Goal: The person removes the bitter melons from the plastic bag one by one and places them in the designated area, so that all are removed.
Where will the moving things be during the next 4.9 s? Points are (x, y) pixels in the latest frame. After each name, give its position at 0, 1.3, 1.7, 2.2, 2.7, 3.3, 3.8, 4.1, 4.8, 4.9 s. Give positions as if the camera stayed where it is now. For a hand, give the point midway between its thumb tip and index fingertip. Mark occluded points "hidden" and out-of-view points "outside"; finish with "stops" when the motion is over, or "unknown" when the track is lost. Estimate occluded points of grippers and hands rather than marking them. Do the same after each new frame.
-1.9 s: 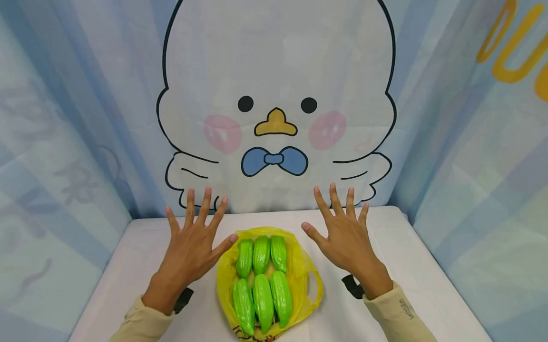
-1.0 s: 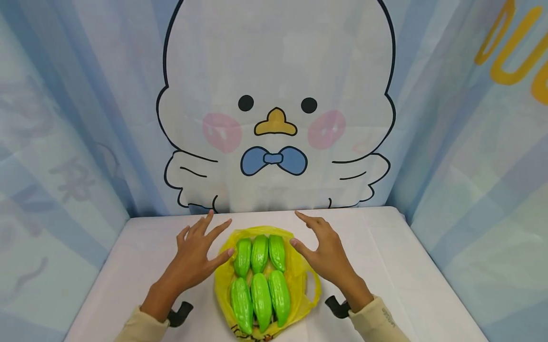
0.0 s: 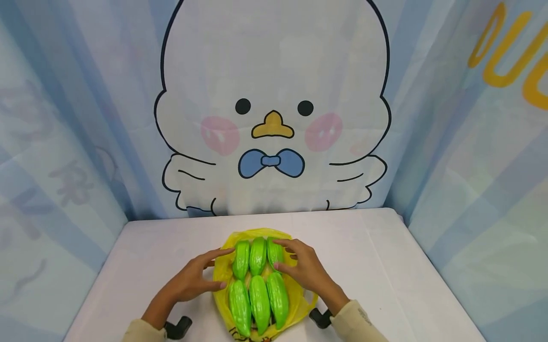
green bitter melon: (275, 254) (276, 254) (277, 251) (279, 249) (287, 244) (306, 240) (314, 244) (314, 249) (307, 248) (307, 248)
right hand: (275, 251) (273, 252) (275, 251) (276, 251) (285, 247) (304, 240) (313, 245) (313, 248) (309, 240) (302, 240)

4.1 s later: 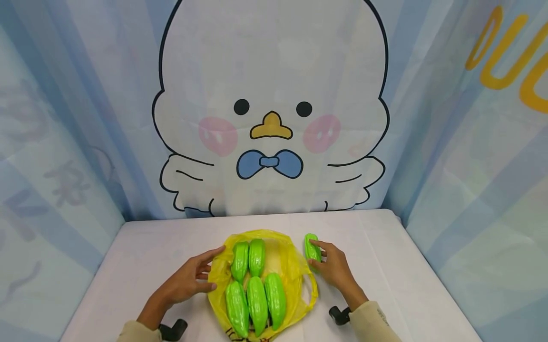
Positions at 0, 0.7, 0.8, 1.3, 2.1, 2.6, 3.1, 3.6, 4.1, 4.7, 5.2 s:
green bitter melon: (257, 256) (257, 256) (257, 256) (257, 256) (254, 255) (258, 253) (259, 253) (263, 250) (277, 242) (308, 234) (323, 240)
right hand: (311, 250) (307, 242) (300, 241) (266, 257) (252, 255) (255, 253) (257, 254) (261, 255) (277, 245) (307, 236) (322, 240)

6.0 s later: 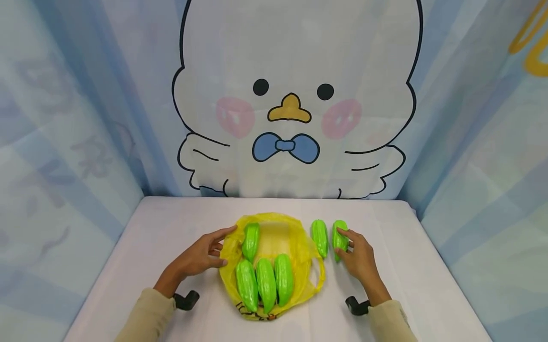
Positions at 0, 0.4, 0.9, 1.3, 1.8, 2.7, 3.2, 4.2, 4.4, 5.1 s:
right hand: (338, 238) (337, 239) (327, 228) (306, 226) (284, 231) (258, 236) (252, 238) (249, 241) (250, 240) (254, 242)

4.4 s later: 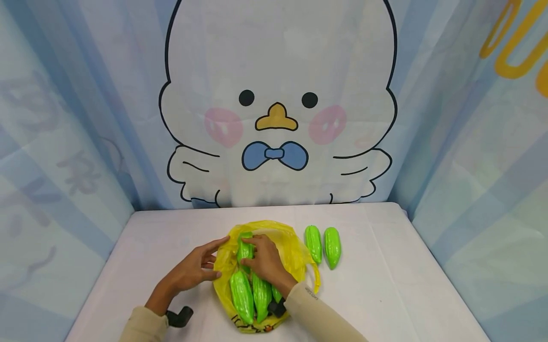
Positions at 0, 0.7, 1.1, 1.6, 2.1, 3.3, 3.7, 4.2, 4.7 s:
green bitter melon: (245, 250) (248, 251) (251, 251) (261, 247) (276, 241) (321, 233) (332, 233) (345, 237) (351, 242)
right hand: (243, 249) (247, 251) (250, 250) (261, 247) (276, 241) (321, 232) (333, 233) (345, 236) (352, 240)

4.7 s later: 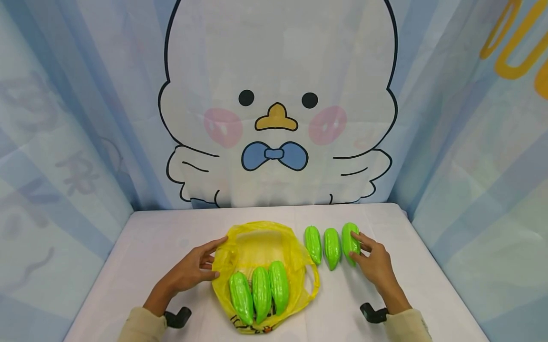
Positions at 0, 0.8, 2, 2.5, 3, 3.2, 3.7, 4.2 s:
right hand: (352, 241) (355, 245) (333, 240) (314, 252) (294, 269) (288, 272) (279, 277) (275, 280)

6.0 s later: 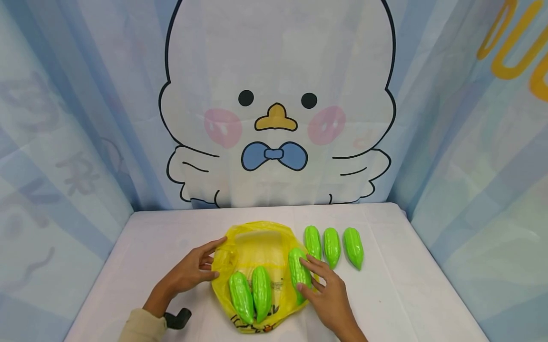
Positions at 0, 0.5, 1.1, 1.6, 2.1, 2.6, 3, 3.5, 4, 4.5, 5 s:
green bitter melon: (299, 275) (320, 268) (332, 275) (330, 281) stops
right hand: (299, 269) (320, 263) (332, 268) (330, 275) (331, 277) (331, 271) (313, 269) (280, 277) (266, 283) (258, 288) (256, 290)

